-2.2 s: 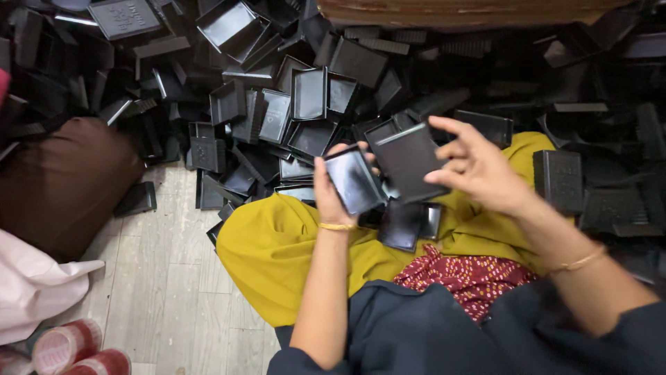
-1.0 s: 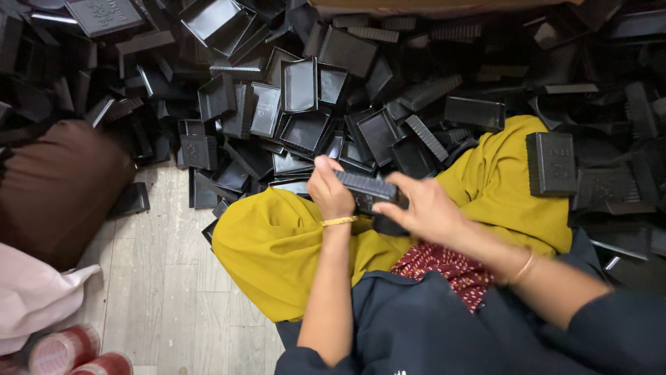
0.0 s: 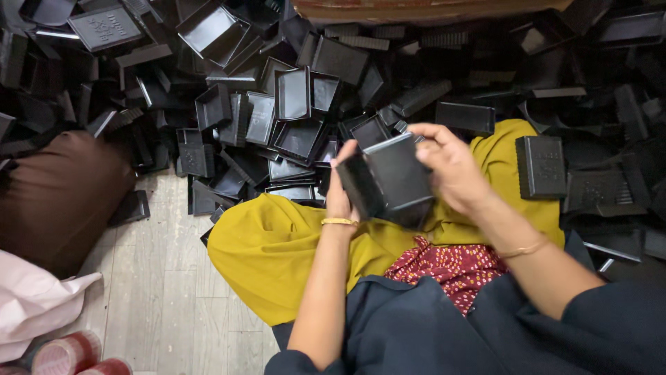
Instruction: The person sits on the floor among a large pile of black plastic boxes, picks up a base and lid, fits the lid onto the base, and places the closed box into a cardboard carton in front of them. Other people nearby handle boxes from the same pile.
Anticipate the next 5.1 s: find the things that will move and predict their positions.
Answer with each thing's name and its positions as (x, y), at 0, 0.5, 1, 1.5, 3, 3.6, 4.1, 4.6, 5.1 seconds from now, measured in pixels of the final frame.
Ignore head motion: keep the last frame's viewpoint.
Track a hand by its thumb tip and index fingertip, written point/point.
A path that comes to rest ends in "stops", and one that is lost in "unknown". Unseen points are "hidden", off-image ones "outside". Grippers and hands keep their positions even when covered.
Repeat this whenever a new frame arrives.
black plastic box base: (359, 185) (360, 190) (367, 204) (387, 64) hidden hidden hidden hidden hidden
black plastic box lid: (399, 172) (381, 172) (371, 194) (387, 59) hidden hidden hidden hidden hidden
left hand: (333, 160)/(353, 142) (337, 162)/(361, 148) (335, 162)/(351, 169) (335, 169)/(337, 159) (329, 163)/(359, 156) (318, 165)/(345, 154) (331, 166)/(353, 156) (318, 167)/(337, 152) (330, 166)/(350, 150)
right hand: (419, 155)/(413, 136) (381, 193)/(393, 148) (384, 191)/(372, 191) (419, 77)/(428, 72) (379, 187)/(378, 167) (379, 213)/(373, 192) (379, 220)/(375, 182) (379, 205)/(382, 169) (371, 209)/(374, 173)

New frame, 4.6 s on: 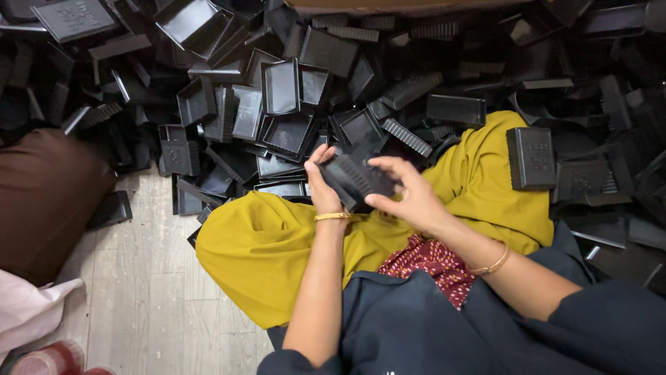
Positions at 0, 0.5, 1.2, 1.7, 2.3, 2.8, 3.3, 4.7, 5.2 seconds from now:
black plastic box base: (344, 183) (352, 184) (354, 194) (344, 189) (370, 193) (363, 185) (364, 187) hidden hidden
black plastic box lid: (362, 177) (360, 179) (356, 185) (346, 180) (376, 190) (375, 176) (368, 184) hidden hidden
left hand: (308, 163)/(327, 147) (320, 161)/(341, 145) (318, 158)/(323, 175) (303, 161)/(314, 178) (358, 165)/(375, 147) (338, 156)/(362, 140) (337, 162)/(356, 146) (312, 145)/(292, 135) (264, 160)/(249, 139)
right hand: (371, 200)/(374, 163) (363, 204)/(365, 167) (368, 199)/(369, 177) (361, 207)/(361, 181) (380, 185)/(374, 153) (375, 179)/(385, 131) (366, 189)/(367, 151) (444, 11)/(427, 6) (347, 188)/(356, 165)

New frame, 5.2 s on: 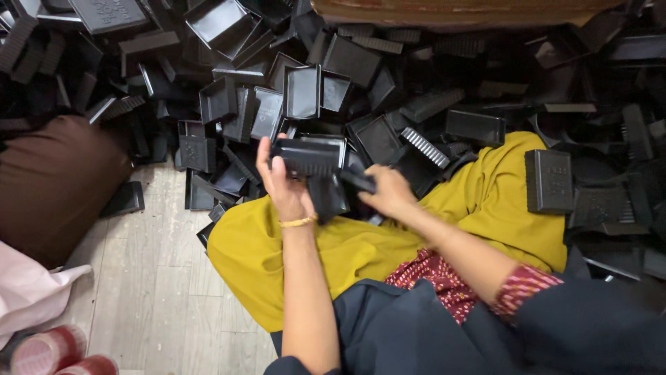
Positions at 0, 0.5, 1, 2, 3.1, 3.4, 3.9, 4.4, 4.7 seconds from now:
black plastic box base: (308, 157) (362, 191) (371, 195) (448, 11) hidden hidden hidden hidden hidden
black plastic box lid: (356, 180) (388, 181) (379, 187) (448, 7) hidden hidden hidden hidden hidden
black plastic box base: hidden (327, 140) (327, 140) (327, 140) (366, 185) (368, 186) (374, 194) hidden hidden
black plastic box base: hidden hidden hidden hidden hidden hidden hidden (346, 167) (338, 192)
black plastic box lid: hidden hidden hidden hidden (399, 166) (399, 166) (399, 166) (399, 166) (384, 189)
left hand: (279, 163)/(266, 141) (333, 163)/(363, 153) (340, 164)/(366, 154) (353, 165)/(348, 163) (335, 160)/(355, 145) (337, 161)/(357, 144) (350, 157)/(344, 174) (359, 183)/(346, 173) (367, 190)/(351, 166)
right hand: (357, 195)/(368, 174) (392, 179)/(401, 144) (377, 209)/(401, 167) (479, 48)/(458, 45) (365, 209)/(379, 167) (367, 209)/(383, 169) (384, 207)/(392, 197) (415, 121)/(415, 94) (391, 175)/(392, 133)

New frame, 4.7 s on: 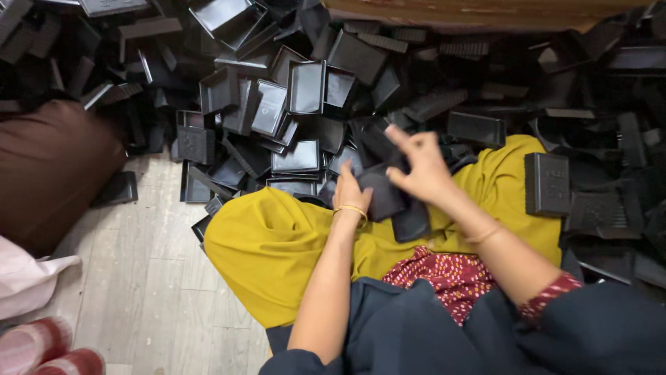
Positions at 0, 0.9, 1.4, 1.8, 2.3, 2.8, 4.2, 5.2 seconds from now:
black plastic box base: (335, 190) (364, 188) (369, 197) (378, 117) hidden hidden hidden hidden
black plastic box lid: (383, 187) (370, 183) (371, 189) (382, 112) hidden hidden hidden hidden
black plastic box base: hidden hidden hidden hidden (357, 170) (354, 185) hidden hidden
left hand: (364, 189)/(350, 164) (335, 158)/(360, 149) (333, 154)/(350, 166) (338, 158)/(350, 163) (352, 179)/(350, 165) (349, 160)/(342, 149) (349, 146)/(339, 144) (327, 152)/(355, 141)
right hand: (390, 174)/(393, 132) (368, 205)/(378, 165) (386, 195)/(380, 191) (413, 126)/(416, 120) (389, 159)/(403, 136) (383, 152)/(386, 135) (472, 44)/(467, 38) (432, 155)/(439, 141)

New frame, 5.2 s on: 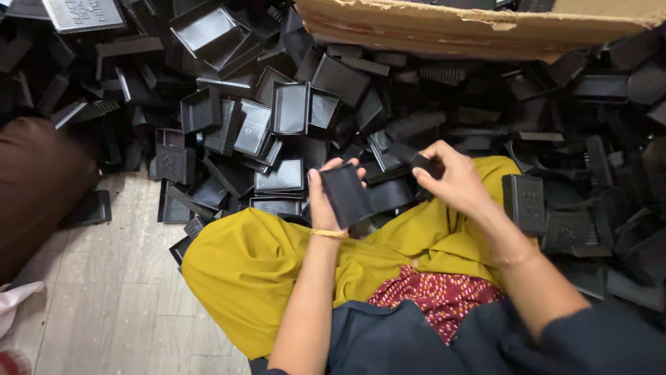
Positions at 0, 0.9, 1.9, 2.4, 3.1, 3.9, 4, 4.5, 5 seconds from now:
black plastic box lid: (416, 159) (359, 197) hidden hidden hidden hidden hidden hidden hidden
black plastic box base: hidden hidden (342, 180) (350, 173) (367, 200) (379, 192) (412, 97) hidden hidden
black plastic box lid: hidden hidden hidden (387, 143) (386, 193) (381, 186) (414, 92) hidden hidden
black plastic box lid: hidden hidden hidden hidden (402, 143) (402, 143) (402, 143) (402, 143) (417, 187)
left hand: (311, 171)/(339, 159) (326, 173)/(349, 160) (352, 194)/(330, 173) (348, 163)/(331, 149) (337, 159)/(367, 154) (346, 154)/(349, 161) (359, 148)/(361, 138) (366, 149)/(356, 127) (336, 164)/(365, 156)
right hand: (415, 174)/(421, 160) (358, 212)/(372, 167) (426, 77)/(423, 57) (409, 170)/(403, 140) (384, 218)/(392, 181) (395, 194)/(416, 190) (437, 131)/(457, 143) (391, 190)/(417, 161) (407, 211)/(418, 182)

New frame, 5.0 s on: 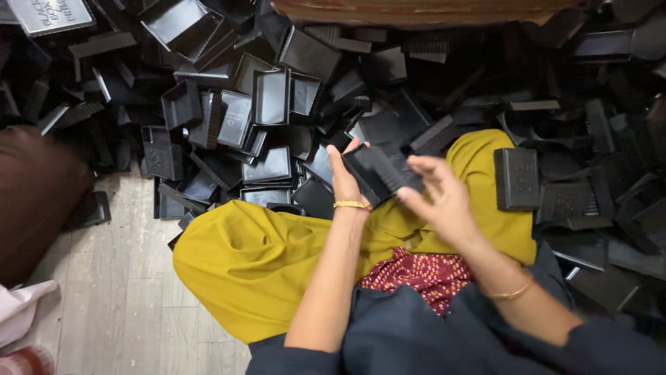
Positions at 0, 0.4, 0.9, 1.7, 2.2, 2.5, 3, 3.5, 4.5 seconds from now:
black plastic box base: (366, 175) (368, 180) (363, 196) hidden hidden hidden hidden hidden hidden
black plastic box lid: (393, 170) (376, 173) (363, 186) hidden hidden hidden hidden hidden hidden
black plastic box base: hidden hidden hidden (351, 138) (310, 167) (302, 161) (313, 169) (350, 185) (374, 180)
black plastic box lid: hidden hidden hidden hidden hidden (416, 159) (411, 151) (389, 160) (384, 175)
left hand: (328, 148)/(358, 138) (334, 154)/(363, 141) (341, 161)/(331, 179) (341, 139)/(333, 102) (303, 165)/(293, 139) (278, 157)/(282, 125) (269, 155)/(296, 132) (313, 153)/(339, 142) (337, 146)/(360, 135)
right hand: (400, 192)/(410, 161) (381, 205)/(384, 172) (377, 204)/(377, 186) (437, 120)/(431, 117) (411, 150)/(420, 136) (423, 176)/(419, 142) (408, 170)/(414, 126) (401, 149)/(403, 131) (380, 200)/(394, 160)

